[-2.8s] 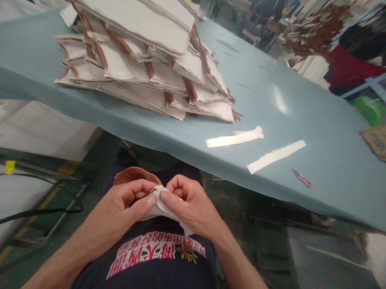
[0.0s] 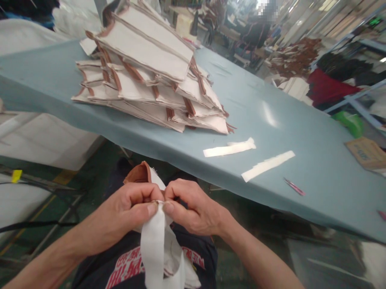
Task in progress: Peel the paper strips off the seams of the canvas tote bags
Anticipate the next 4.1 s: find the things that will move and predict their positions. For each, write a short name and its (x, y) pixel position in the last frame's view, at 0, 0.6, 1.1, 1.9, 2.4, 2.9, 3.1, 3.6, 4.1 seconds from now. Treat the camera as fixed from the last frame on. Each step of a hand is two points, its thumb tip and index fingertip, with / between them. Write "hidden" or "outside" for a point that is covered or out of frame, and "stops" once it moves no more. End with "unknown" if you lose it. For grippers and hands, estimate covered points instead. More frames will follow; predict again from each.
cream canvas tote bag with brown lining: (158, 213) (162, 214) (161, 210) (156, 205) (156, 207) (161, 214) (160, 215) (161, 215) (164, 214)
white paper strip: (154, 257) (168, 259) (173, 260) (163, 252) (167, 255) (173, 264) (173, 268) (168, 266) (171, 263)
left hand: (165, 209)/(148, 221) (171, 213)/(161, 225) (165, 205)/(164, 222) (150, 201)/(160, 210) (144, 212)/(166, 206) (159, 208)/(152, 224) (158, 210)/(144, 229) (164, 209)/(147, 233) (171, 207)/(151, 230)
right hand: (159, 205)/(174, 211) (161, 209)/(179, 215) (168, 208)/(176, 208) (162, 210)/(173, 210) (159, 206)/(163, 206) (176, 218)/(176, 221) (178, 220)/(175, 225) (177, 219)/(173, 227) (177, 216)/(175, 223)

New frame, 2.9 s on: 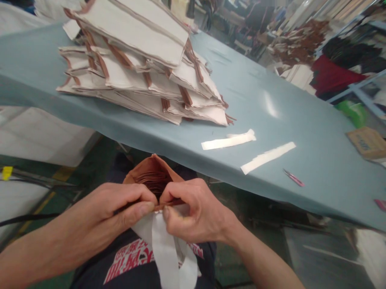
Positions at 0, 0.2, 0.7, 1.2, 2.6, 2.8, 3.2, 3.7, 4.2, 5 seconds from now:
cream canvas tote bag with brown lining: (154, 210) (154, 212) (155, 211) (158, 210) (159, 215) (155, 212) (138, 204) (134, 213) (136, 214) (141, 211)
white paper strip: (167, 261) (167, 264) (162, 263) (166, 259) (162, 261) (164, 248) (154, 229) (154, 220) (159, 236) (167, 230)
left hand: (152, 204)/(146, 220) (152, 206)/(138, 225) (158, 205)/(140, 230) (165, 202)/(144, 226) (158, 213)/(148, 236) (147, 203)/(128, 229) (138, 193)/(120, 220) (140, 196)/(127, 220) (142, 219)/(120, 247) (156, 211)/(138, 231)
right hand: (170, 214)/(171, 217) (172, 215)/(169, 221) (171, 214)/(168, 222) (172, 212)/(170, 219) (150, 207)/(157, 216) (158, 185)/(158, 195) (122, 218)/(154, 218) (141, 232)/(153, 228) (151, 247)/(162, 240) (159, 236)/(167, 234)

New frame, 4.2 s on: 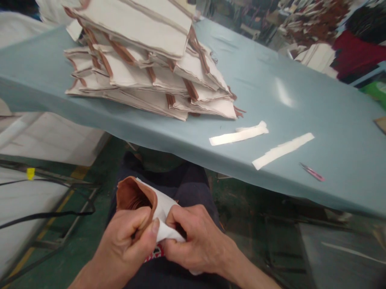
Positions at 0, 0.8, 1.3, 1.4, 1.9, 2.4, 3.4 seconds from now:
cream canvas tote bag with brown lining: (148, 212) (153, 209) (152, 207) (151, 207) (153, 207) (155, 206) (152, 200)
white paper strip: (171, 234) (179, 228) (183, 219) (183, 218) (183, 211) (188, 213) (179, 211)
left hand: (154, 217)/(135, 244) (168, 210)/(151, 229) (172, 205)/(159, 221) (173, 211)/(160, 222) (167, 204)/(156, 222) (167, 206)/(153, 220) (175, 194)/(168, 212)
right hand: (165, 243)/(175, 237) (172, 233)/(180, 231) (175, 221)/(184, 222) (175, 221)/(183, 221) (176, 217)/(185, 216) (174, 211)/(186, 210) (172, 216)/(181, 216)

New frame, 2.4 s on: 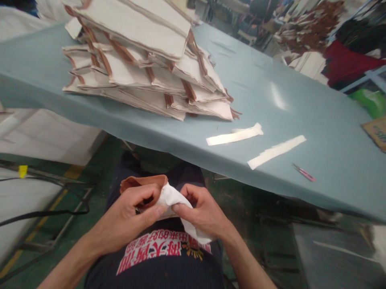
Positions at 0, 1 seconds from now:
white paper strip: (184, 210) (175, 208)
left hand: (163, 202)/(149, 216) (172, 191)/(164, 210)

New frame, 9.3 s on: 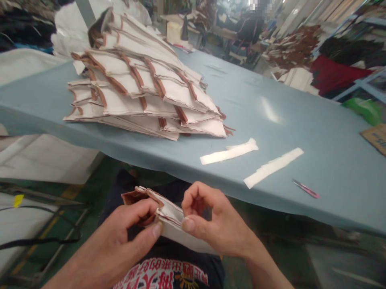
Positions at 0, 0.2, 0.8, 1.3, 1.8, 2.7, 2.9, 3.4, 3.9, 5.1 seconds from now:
cream canvas tote bag with brown lining: hidden (169, 227) (170, 251) (163, 249) (153, 247) (145, 243) (136, 237) (129, 269) (135, 266) (145, 262)
right hand: (166, 225)/(183, 212) (143, 259)/(172, 226) (146, 264)/(169, 238) (149, 239)/(164, 234) (147, 233)/(158, 239) (128, 267)/(141, 259) (131, 269)/(139, 261) (108, 270)/(123, 263) (123, 251)/(130, 257) (141, 225)/(147, 241)

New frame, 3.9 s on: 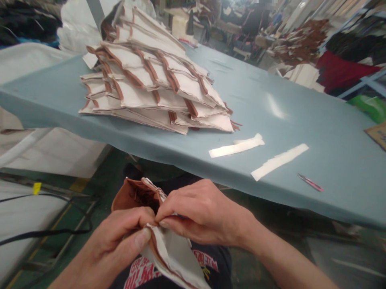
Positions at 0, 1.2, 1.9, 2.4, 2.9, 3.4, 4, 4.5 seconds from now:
cream canvas tote bag with brown lining: (163, 239) (170, 237) (169, 242) (170, 242) (170, 244) (172, 240) (171, 243) (169, 242)
left hand: (152, 226)/(147, 250) (160, 215)/(155, 241) (157, 226)/(145, 253) (158, 222)/(145, 248) (161, 223)/(152, 249) (166, 219)/(165, 234) (160, 222)/(155, 249) (157, 219)/(148, 244)
right hand: (155, 224)/(158, 231) (165, 205)/(170, 221) (170, 224)/(171, 226) (167, 229)/(168, 226) (169, 221)/(167, 227) (172, 208)/(170, 216) (169, 223)/(173, 223) (168, 219)/(173, 223)

